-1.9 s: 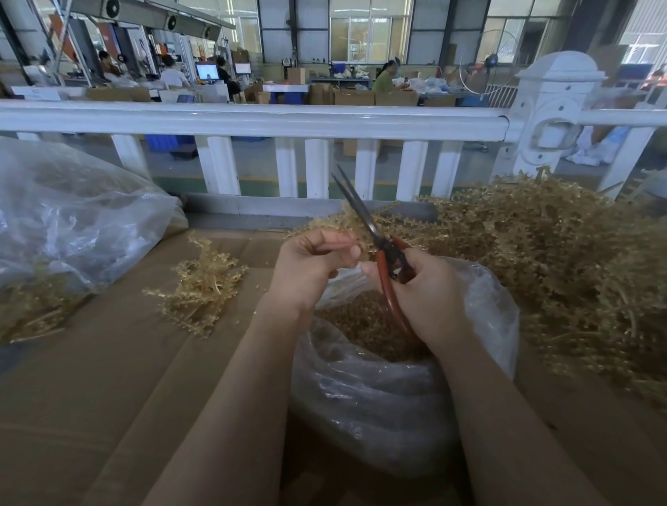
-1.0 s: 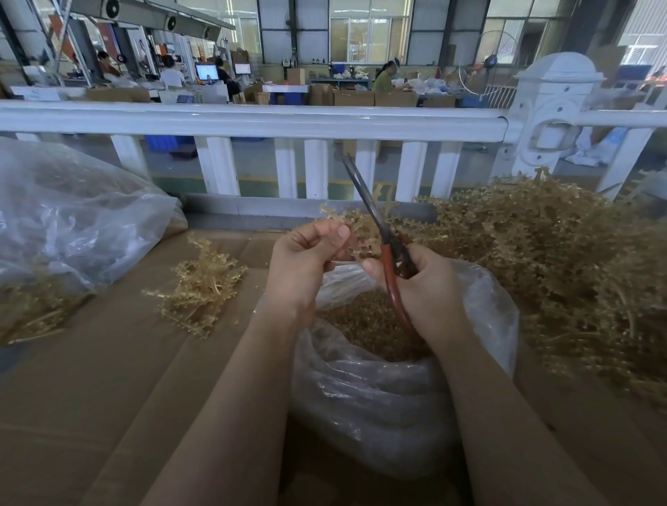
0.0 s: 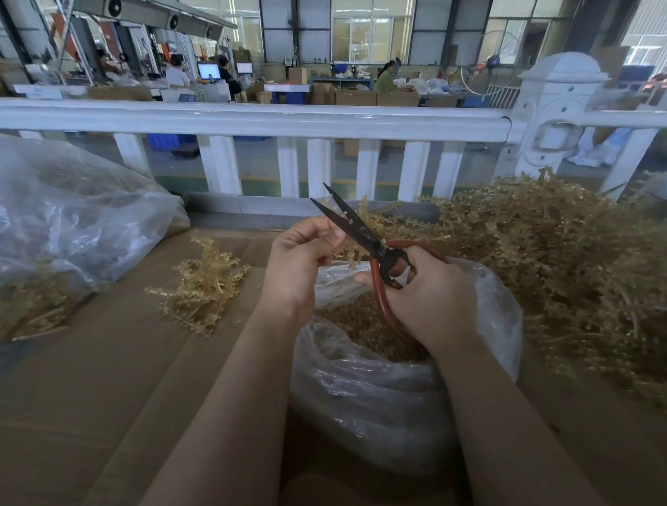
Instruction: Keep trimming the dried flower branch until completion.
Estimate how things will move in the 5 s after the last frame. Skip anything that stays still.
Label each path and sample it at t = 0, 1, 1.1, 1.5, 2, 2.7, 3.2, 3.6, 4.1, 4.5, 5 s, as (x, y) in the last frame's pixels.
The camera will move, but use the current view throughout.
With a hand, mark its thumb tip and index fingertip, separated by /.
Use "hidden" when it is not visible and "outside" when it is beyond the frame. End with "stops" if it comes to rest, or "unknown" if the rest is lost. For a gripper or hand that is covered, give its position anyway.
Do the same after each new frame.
red-handled scissors: (380, 251) (377, 255) (378, 255) (382, 254) (381, 253) (404, 239) (424, 235) (405, 240) (395, 243) (391, 243) (389, 246)
golden dried flower branch: (352, 238) (347, 246) (347, 247) (355, 247) (358, 249) (353, 239) (344, 230) (296, 225) (215, 257) hidden hidden
left hand: (341, 235)/(349, 227) (328, 225)/(338, 223) (330, 227)/(338, 225) (335, 237)/(346, 233) (346, 237)/(355, 233) (318, 220)/(325, 220) (303, 217)/(307, 214) (265, 209)/(272, 204) (216, 250)/(219, 241) (217, 255)/(224, 242) (277, 253)/(289, 228)
right hand: (359, 272)/(395, 280) (356, 274)/(388, 279) (357, 274)/(388, 279) (358, 273)/(396, 274) (359, 272)/(397, 280) (379, 255)/(397, 269) (398, 245)/(416, 282) (381, 253)/(394, 273) (375, 260)/(388, 272) (376, 260)/(389, 274) (373, 262)/(387, 278)

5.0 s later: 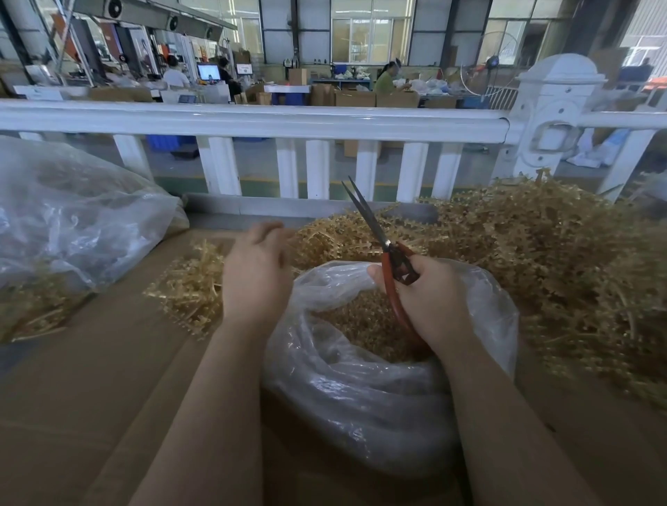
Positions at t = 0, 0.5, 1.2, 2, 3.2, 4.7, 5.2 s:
red-handled scissors: (387, 246) (385, 248) (379, 253) (400, 233) (380, 256) (422, 221) (442, 217)
golden dried flower branch: hidden (295, 272) (302, 248) (370, 252) (287, 182) (378, 242) (390, 255)
left hand: (274, 254)/(287, 229) (303, 280)/(281, 273) (298, 247)/(298, 252) (374, 254)/(369, 257) (245, 191)/(278, 211) (316, 185)/(336, 228) (388, 237)/(394, 271)
right hand: (370, 263)/(385, 278) (368, 265)/(383, 278) (372, 264)/(394, 274) (392, 254)/(397, 275) (375, 268)/(382, 283) (389, 256)/(395, 258) (398, 249)/(404, 245)

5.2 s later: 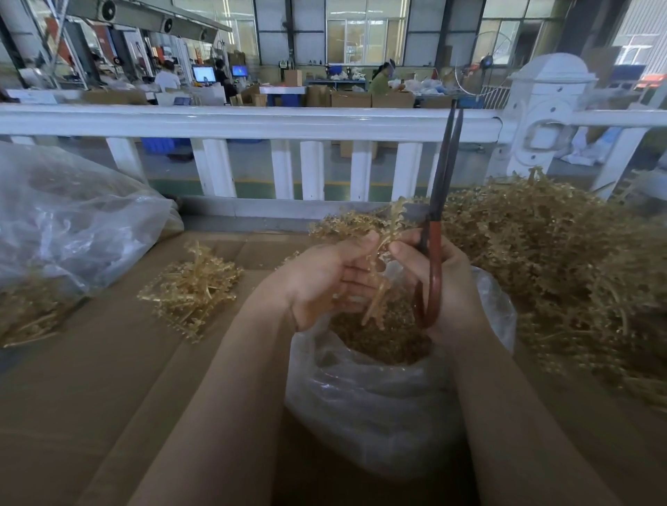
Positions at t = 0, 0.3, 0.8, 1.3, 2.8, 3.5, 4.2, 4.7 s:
red-handled scissors: (435, 217) (431, 219) (438, 217) (426, 220) (379, 250) (374, 253) (370, 256) (369, 259)
golden dried flower branch: (384, 256) (381, 260) (378, 230) (360, 233) (312, 226) (306, 227) stops
left hand: (381, 237)/(388, 271) (382, 243)/(389, 252) (364, 227)/(342, 235) (379, 226)/(360, 239) (336, 220)/(349, 227) (334, 218)/(347, 227) (338, 236)/(343, 243) (323, 234)/(331, 239)
right hand: (391, 249)/(397, 245) (388, 244)/(391, 240) (413, 227)/(399, 238) (389, 246)/(386, 250) (351, 276)/(374, 266) (349, 278)/(375, 277) (348, 283)/(373, 281) (345, 287)/(373, 281)

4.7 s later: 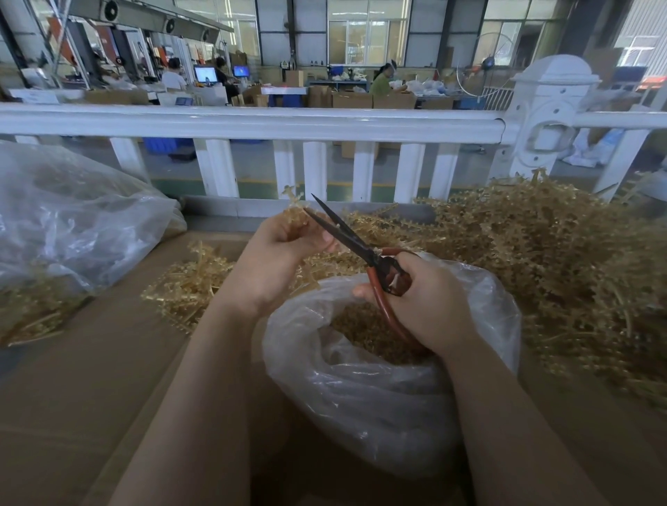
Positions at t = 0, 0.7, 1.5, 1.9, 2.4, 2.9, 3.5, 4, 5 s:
golden dried flower branch: (308, 232) (310, 232) (319, 238) (324, 241) (323, 242) (323, 242) (323, 244) (322, 245) (330, 251)
left hand: (328, 235)/(337, 240) (331, 240)/(337, 233) (343, 250)/(346, 248) (349, 254)/(354, 249) (335, 232)/(342, 228) (337, 234)/(343, 229) (345, 236)/(349, 236) (339, 243)/(342, 239) (350, 249)/(360, 245)

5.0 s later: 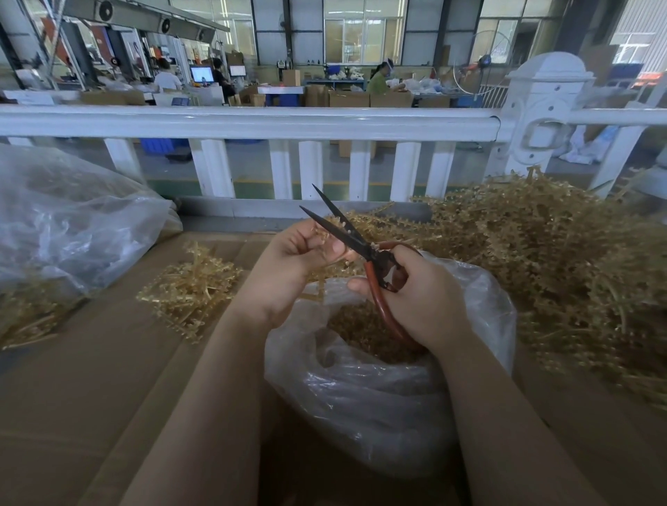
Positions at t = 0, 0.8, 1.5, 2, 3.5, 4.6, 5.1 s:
red-handled scissors: (371, 254) (377, 251) (375, 252) (375, 252) (433, 218) (381, 248) (377, 250)
golden dried flower branch: (325, 250) (335, 254) (331, 259) (331, 260) (372, 244) (314, 204) (313, 204)
left hand: (345, 248)/(355, 244) (343, 229)/(361, 239) (335, 232)/(354, 243) (334, 228)/(353, 239) (380, 275)/(377, 265) (336, 228)/(332, 214) (338, 229)/(336, 215)
right hand: (348, 282)/(373, 275) (350, 279)/(374, 277) (352, 277)/(372, 275) (353, 279)/(372, 279) (401, 239)/(396, 244) (357, 269)/(378, 269) (352, 273)/(381, 271)

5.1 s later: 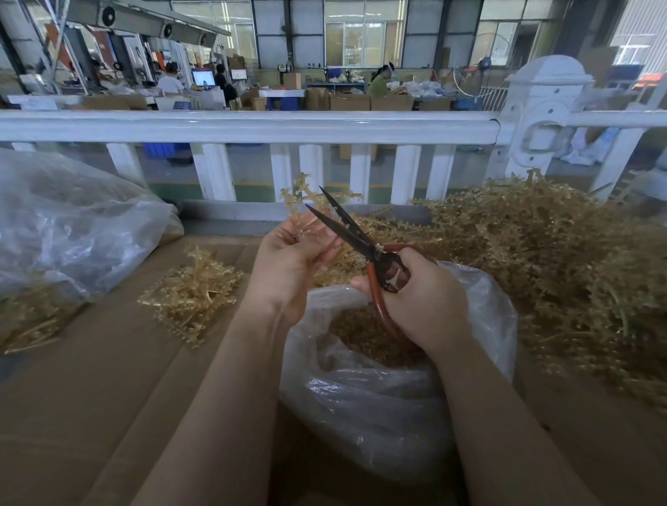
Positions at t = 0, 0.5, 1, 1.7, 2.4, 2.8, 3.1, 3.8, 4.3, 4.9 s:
golden dried flower branch: (313, 209) (310, 210) (320, 218) (319, 219) (317, 219) (315, 219) (316, 218) (315, 216) (314, 216) (317, 223)
left hand: (338, 233)/(336, 219) (337, 233)/(336, 221) (345, 243)/(347, 236) (342, 243)/(343, 238) (340, 245)/(338, 238) (340, 232)/(336, 242) (341, 238)/(341, 245) (338, 235)/(338, 244) (338, 235)/(338, 244) (334, 233)/(339, 235)
right hand: (352, 278)/(380, 275) (350, 281)/(385, 285) (353, 276)/(381, 269) (353, 280)/(387, 284) (351, 277)/(384, 279) (352, 277)/(389, 280) (352, 277)/(391, 273) (351, 277)/(391, 282) (352, 275)/(394, 282) (359, 267)/(374, 277)

